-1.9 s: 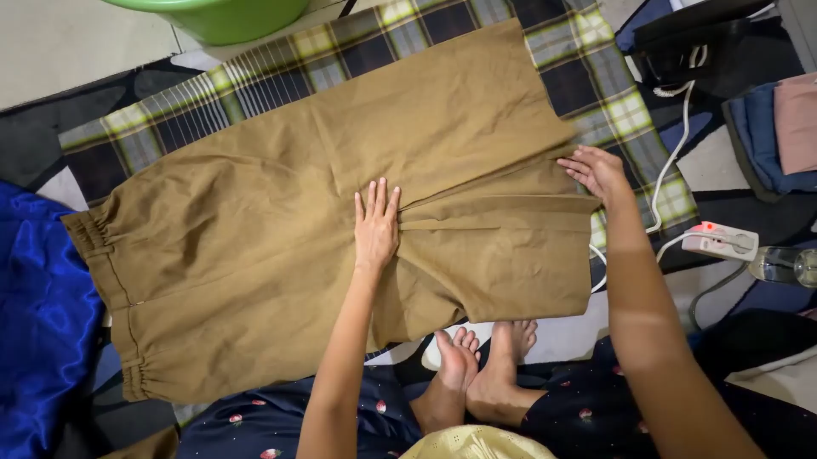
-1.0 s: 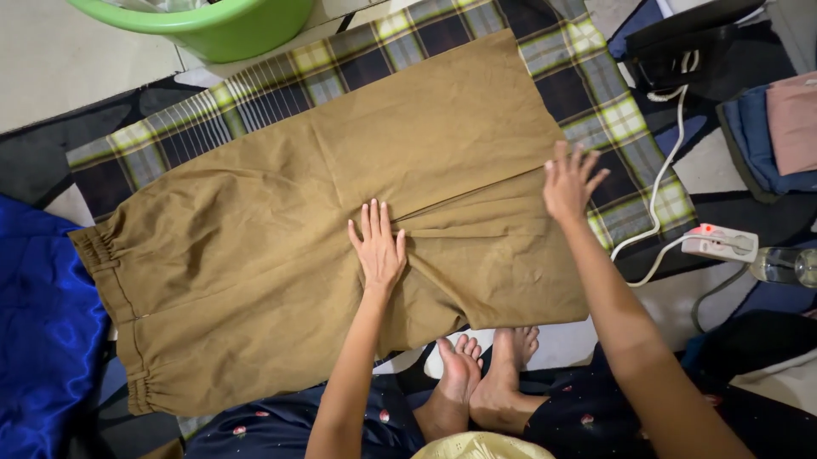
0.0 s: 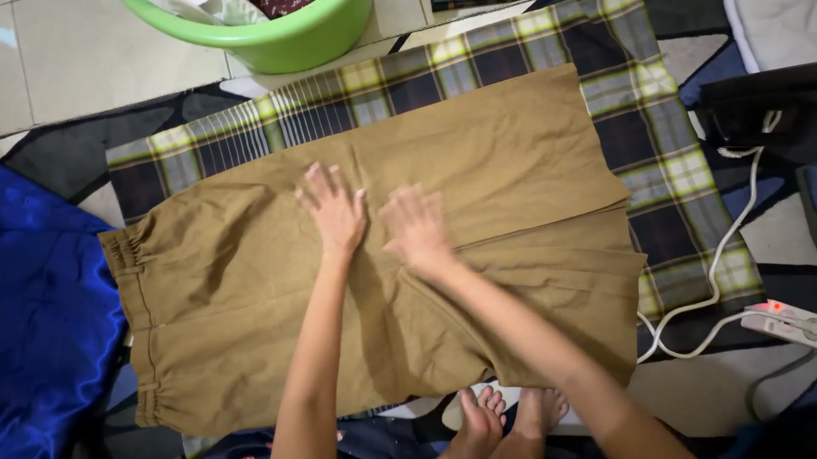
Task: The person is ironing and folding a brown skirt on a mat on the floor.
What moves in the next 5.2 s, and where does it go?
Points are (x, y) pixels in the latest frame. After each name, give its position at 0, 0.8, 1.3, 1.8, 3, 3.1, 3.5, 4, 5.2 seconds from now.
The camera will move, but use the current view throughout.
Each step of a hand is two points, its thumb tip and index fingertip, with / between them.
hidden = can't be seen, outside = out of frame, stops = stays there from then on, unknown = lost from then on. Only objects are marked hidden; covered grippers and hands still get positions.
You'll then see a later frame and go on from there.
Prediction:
black clothes iron: (761, 108) (761, 108) (761, 108) (761, 108) (620, 189) (596, 190) (568, 148) (565, 132) (563, 160)
left hand: (362, 191)/(331, 168) (317, 156)/(304, 133) (229, 225)/(190, 205) (427, 234)/(404, 202) (511, 230)/(494, 191) (488, 229)/(465, 194) (487, 238)/(472, 200) stops
right hand: (389, 248)/(386, 206) (384, 198)/(381, 158) (569, 153)/(585, 119) (643, 193)/(653, 178) (606, 145)/(613, 151) (578, 148)/(591, 153) (560, 112)/(579, 111) (562, 98)/(585, 96) (559, 131)/(584, 127)

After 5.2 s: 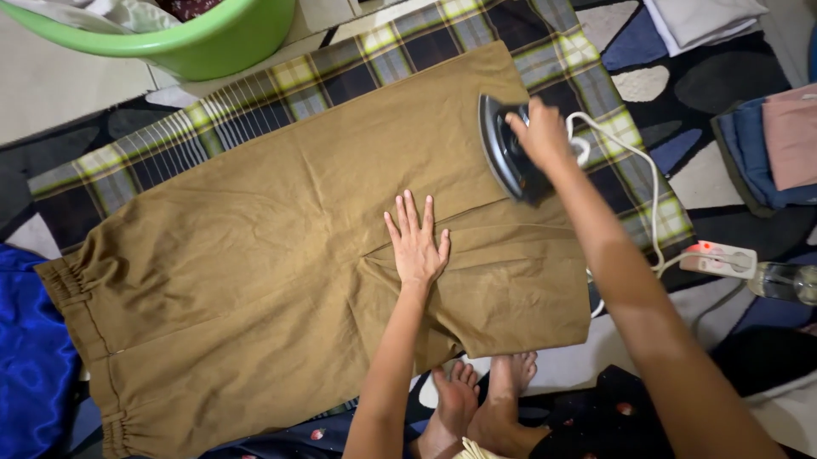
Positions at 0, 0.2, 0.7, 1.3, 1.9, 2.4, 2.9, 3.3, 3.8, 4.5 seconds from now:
brown skirt: (325, 261) (325, 261) (325, 261) (325, 261) (325, 261) (325, 261) (343, 282) (332, 298) (313, 324) (290, 322)
black clothes iron: (511, 149) (507, 183) (458, 111) (492, 201) (553, 196) (431, 232) (474, 220) (356, 268) (205, 356) (109, 396)
left hand: (446, 231)/(427, 195) (446, 232)/(426, 198) (443, 232)/(426, 200) (431, 241)/(408, 212) (398, 255)/(382, 225) (270, 322)/(231, 307) (141, 396)/(123, 406) (147, 372)/(125, 386) (122, 386)/(119, 395) (115, 394)/(115, 400)
right hand: (506, 118)/(530, 112) (503, 154)/(526, 152) (451, 73)/(473, 69) (482, 183)/(508, 174) (537, 178)/(566, 163) (419, 232)/(439, 205) (462, 213)/(487, 187) (358, 268)/(374, 235) (222, 348)/(240, 316) (128, 382)/(144, 350)

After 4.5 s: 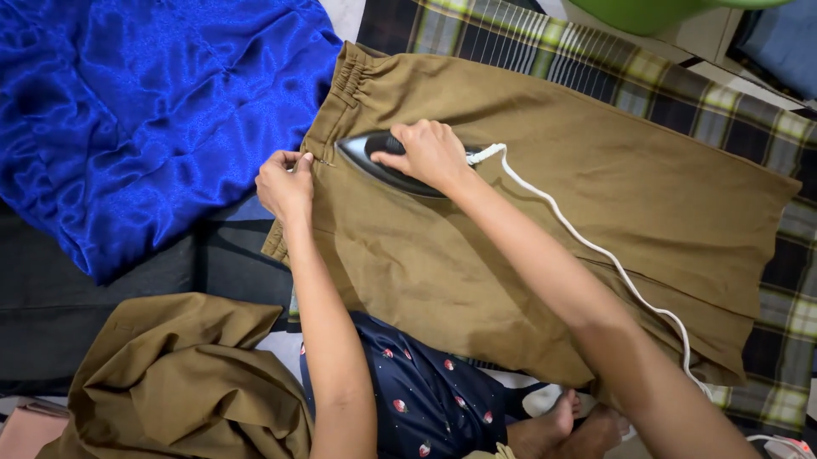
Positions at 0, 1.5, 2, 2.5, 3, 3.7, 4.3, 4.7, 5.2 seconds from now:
brown skirt: (530, 227) (533, 230) (536, 236) (536, 236) (532, 235) (531, 239) (525, 240) (514, 240) (517, 231)
black clothes iron: (398, 162) (428, 124) (507, 131) (461, 100) (490, 113) (506, 108) (604, 181) (485, 157) (508, 202)
left hand: (307, 154)/(299, 159) (326, 124)/(320, 131) (330, 126)/(322, 128) (336, 123)/(326, 129) (332, 125)/(323, 129) (334, 124)/(322, 125) (336, 127)/(324, 130) (336, 122)/(325, 130) (408, 121)/(364, 95)
right hand: (373, 159)/(402, 146) (403, 117)/(435, 103) (489, 106)/(522, 104) (438, 82)/(463, 65) (479, 78)/(511, 84) (492, 76)/(524, 76) (602, 149)/(628, 158) (465, 133)/(491, 134) (491, 195)/(508, 186)

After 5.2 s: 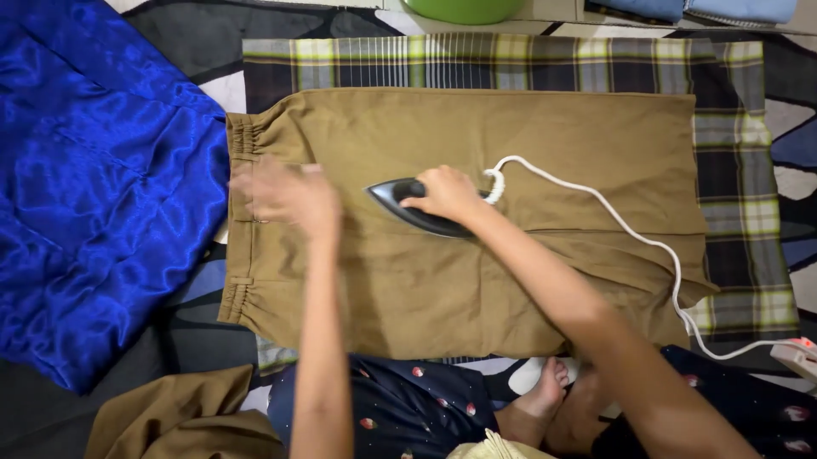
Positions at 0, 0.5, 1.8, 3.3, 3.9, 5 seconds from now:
brown skirt: (462, 229) (462, 229) (462, 229) (460, 223) (461, 205) (461, 205)
black clothes iron: (421, 205) (495, 177) (571, 125) (467, 204) (637, 196) (582, 150)
left hand: (309, 165)/(257, 158) (374, 172)/(338, 151) (360, 168)/(338, 148) (259, 201)/(237, 201) (427, 181)/(391, 152) (469, 186)/(480, 169)
right hand: (401, 205)/(419, 190) (483, 164)/(512, 162) (559, 106)/(587, 101) (445, 217)/(458, 196) (623, 190)/(641, 181) (571, 144)/(588, 137)

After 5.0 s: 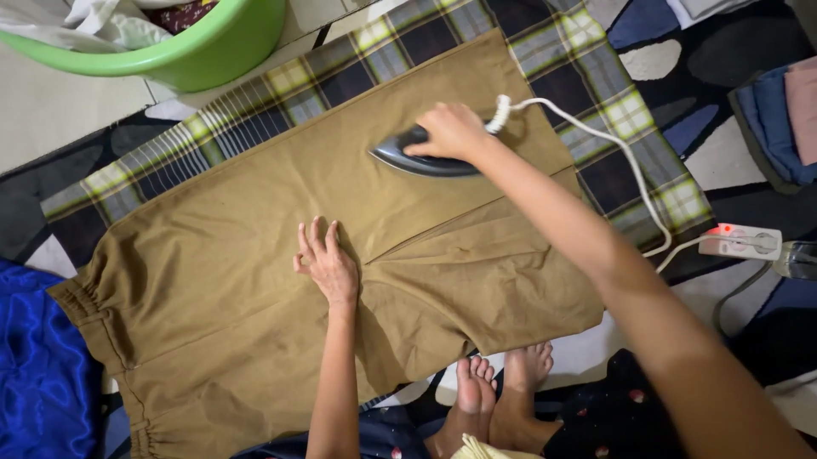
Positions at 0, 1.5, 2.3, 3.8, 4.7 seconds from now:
black clothes iron: (424, 152) (510, 84) (665, 102) (671, 135) (671, 135)
left hand: (333, 244)/(334, 223) (344, 244)/(320, 228) (403, 246)/(391, 225) (452, 204)/(454, 197) (479, 233)/(465, 202)
right hand: (408, 153)/(426, 133) (490, 64)/(521, 56) (668, 99)/(669, 104) (537, 139)/(545, 117) (570, 153)/(567, 151)

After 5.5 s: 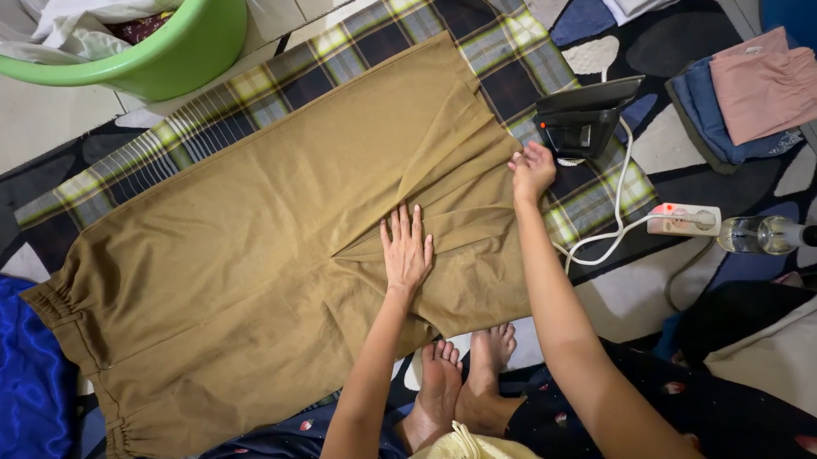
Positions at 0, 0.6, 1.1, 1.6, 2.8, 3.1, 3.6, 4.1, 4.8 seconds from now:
left hand: (430, 235)/(414, 204) (433, 238)/(418, 205) (431, 246)/(414, 213) (432, 217)/(406, 183) (307, 131)/(294, 117) (300, 99)/(295, 107) (318, 93)/(314, 100) (411, 208)/(403, 174) (350, 253)/(303, 246)
right hand: (516, 152)/(529, 140) (489, 110)/(497, 116) (509, 142)/(522, 139) (423, 184)/(423, 159) (417, 219)/(415, 187) (442, 189)/(452, 154) (437, 190)/(452, 153) (417, 206)/(416, 172) (555, 201)/(566, 187)

